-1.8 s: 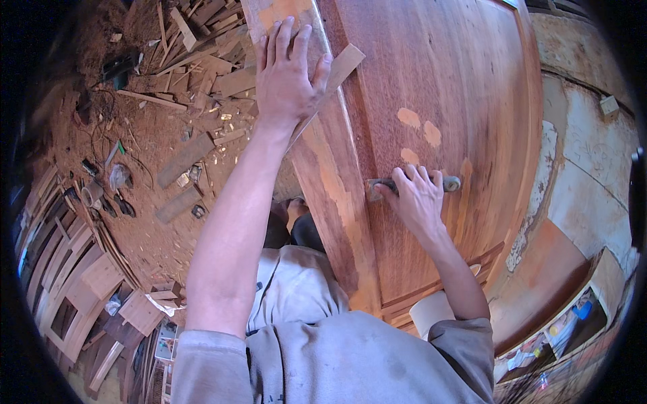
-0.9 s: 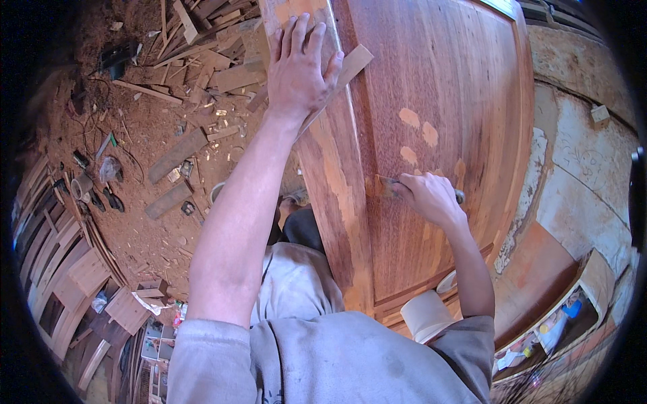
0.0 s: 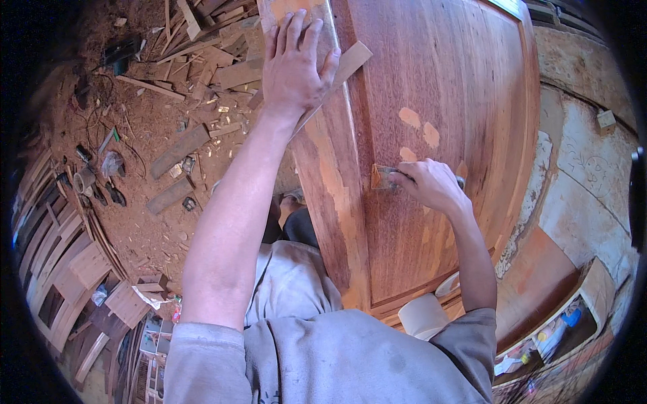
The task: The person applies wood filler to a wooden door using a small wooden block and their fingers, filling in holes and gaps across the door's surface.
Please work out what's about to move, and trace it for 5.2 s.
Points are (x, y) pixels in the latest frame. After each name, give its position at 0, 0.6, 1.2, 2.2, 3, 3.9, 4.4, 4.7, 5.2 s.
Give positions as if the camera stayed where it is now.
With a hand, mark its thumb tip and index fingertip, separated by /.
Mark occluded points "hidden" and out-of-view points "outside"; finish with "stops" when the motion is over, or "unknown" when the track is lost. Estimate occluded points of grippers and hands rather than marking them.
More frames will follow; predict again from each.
putty knife with metal blade: (412, 179) (402, 135) (412, 137) (409, 137) (413, 132) (400, 145) (427, 127) (426, 172) (400, 199)
left hand: (335, 51)/(316, 22) (335, 51)/(318, 22) (335, 51)/(318, 22) (338, 52)/(320, 22) (336, 53)/(320, 24) (335, 53)/(318, 24) (285, 77)/(269, 49) (238, 205)/(227, 199) (238, 236)/(233, 224)
right hand: (396, 177)/(410, 178) (386, 146)/(372, 120) (394, 149)/(379, 122) (401, 144)/(379, 119) (392, 127)/(405, 131) (380, 135)/(392, 141) (421, 122)/(426, 130) (426, 169)/(422, 163) (391, 200)/(400, 182)

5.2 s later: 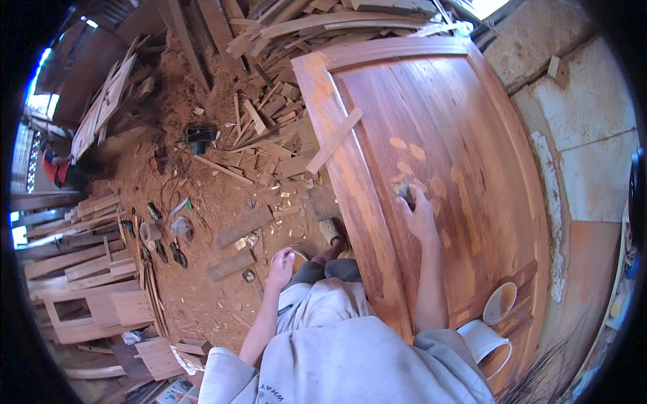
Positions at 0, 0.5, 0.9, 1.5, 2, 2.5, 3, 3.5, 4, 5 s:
putty knife with metal blade: (408, 198) (415, 191) (402, 159) (398, 156) (404, 159) (400, 153) (401, 144) (404, 156) (406, 157) (418, 148)
left hand: (293, 255)/(290, 250) (278, 255)/(276, 255) (270, 235)/(269, 235) (271, 222)/(271, 226) (270, 214)/(271, 217) (263, 223)/(267, 226) stops
right hand: (401, 199)/(406, 186) (405, 192)/(407, 185) (390, 168)/(382, 151) (389, 169)/(376, 155) (398, 168)/(381, 156) (399, 153)/(400, 153) (387, 147)/(395, 147) (388, 159)/(393, 157) (395, 157)/(402, 154) (410, 147)/(417, 149)

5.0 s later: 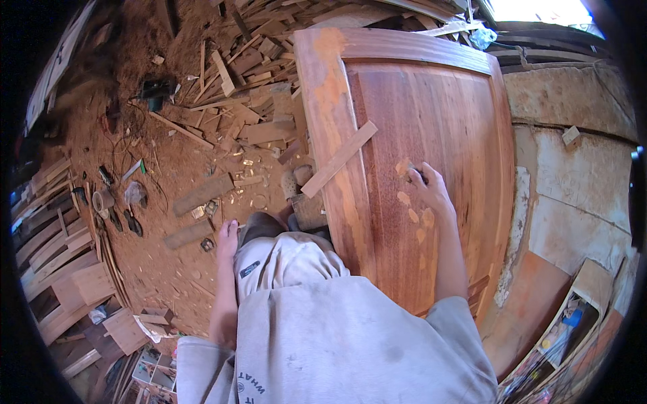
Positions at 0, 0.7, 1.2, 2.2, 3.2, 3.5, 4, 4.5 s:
putty knife with metal blade: (418, 175) (368, 286) (340, 332) (323, 304) (340, 335) (341, 339) (430, 367) (440, 344)
left hand: (234, 221)/(236, 221) (253, 194)/(251, 196) (279, 206)/(273, 203) (313, 283)/(312, 272) (318, 336)/(323, 327) (325, 344)/(332, 336) (340, 297)/(351, 292) (292, 243)/(294, 238)
right hand: (410, 173)/(414, 173) (375, 275)/(374, 275) (348, 333)/(353, 332) (315, 301)/(330, 306) (345, 332)/(340, 333) (346, 335)/(340, 333) (419, 371)/(429, 370) (437, 348)/(439, 343)

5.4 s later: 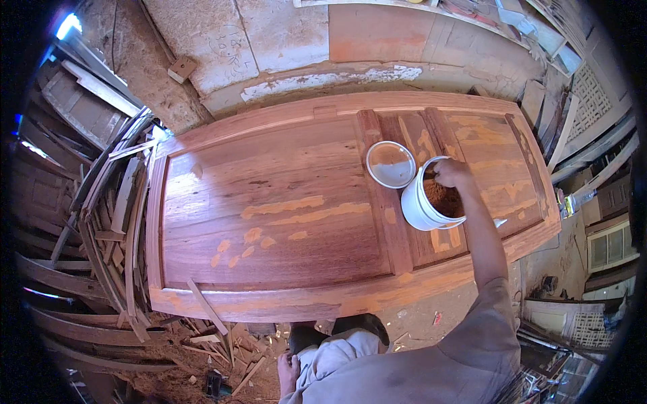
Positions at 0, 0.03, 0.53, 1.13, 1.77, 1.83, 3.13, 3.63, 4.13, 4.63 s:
putty knife with metal blade: (435, 174) (435, 175) (464, 189) (449, 211) (446, 189) (444, 187) (453, 218) (447, 239) (438, 251) (354, 248)
left hand: (294, 357)/(291, 355) (295, 356)/(291, 354) (270, 344)/(270, 345) (224, 327)/(229, 328) unknown
right hand: (441, 180)/(441, 178) (440, 180)/(440, 178) (466, 188)/(463, 194) (452, 219)/(455, 214) (442, 191)/(446, 186) (441, 190)/(445, 185) (454, 217)/(457, 213) (452, 240)/(450, 228) (453, 245)/(441, 245) (360, 239)/(354, 238)

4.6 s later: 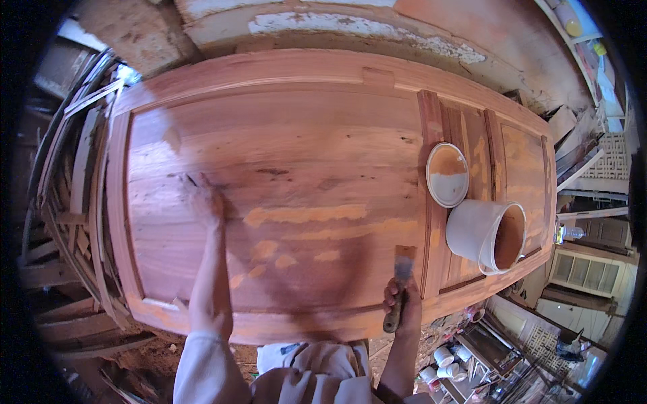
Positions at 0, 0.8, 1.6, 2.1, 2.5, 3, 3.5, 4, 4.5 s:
putty knife with metal blade: (399, 286) (363, 198) (369, 198) (402, 194) (364, 198) (376, 206) (375, 189) (413, 237) (400, 227)
right hand: (409, 278)/(399, 271) (361, 208)/(367, 188) (371, 205)/(368, 186) (398, 199)/(395, 186) (361, 205)/(367, 188) (374, 211)/(377, 194) (375, 194)/(371, 182) (407, 230)/(413, 214) (400, 233)/(408, 216)

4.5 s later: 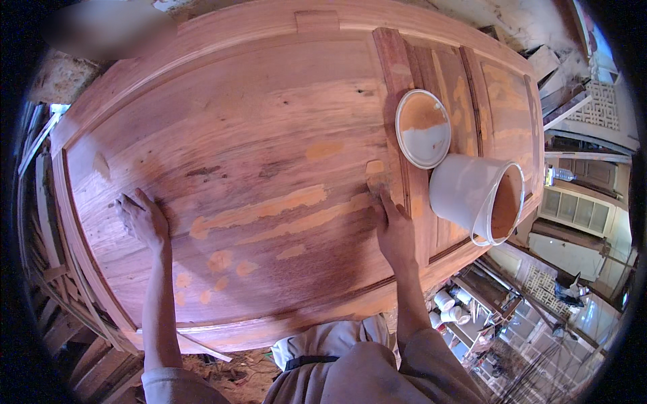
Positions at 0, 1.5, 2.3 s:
putty knife with metal blade: (380, 200) (400, 187) (378, 170)
right hand: (381, 207)/(388, 185) (400, 189)/(397, 173) (376, 179)/(379, 158)

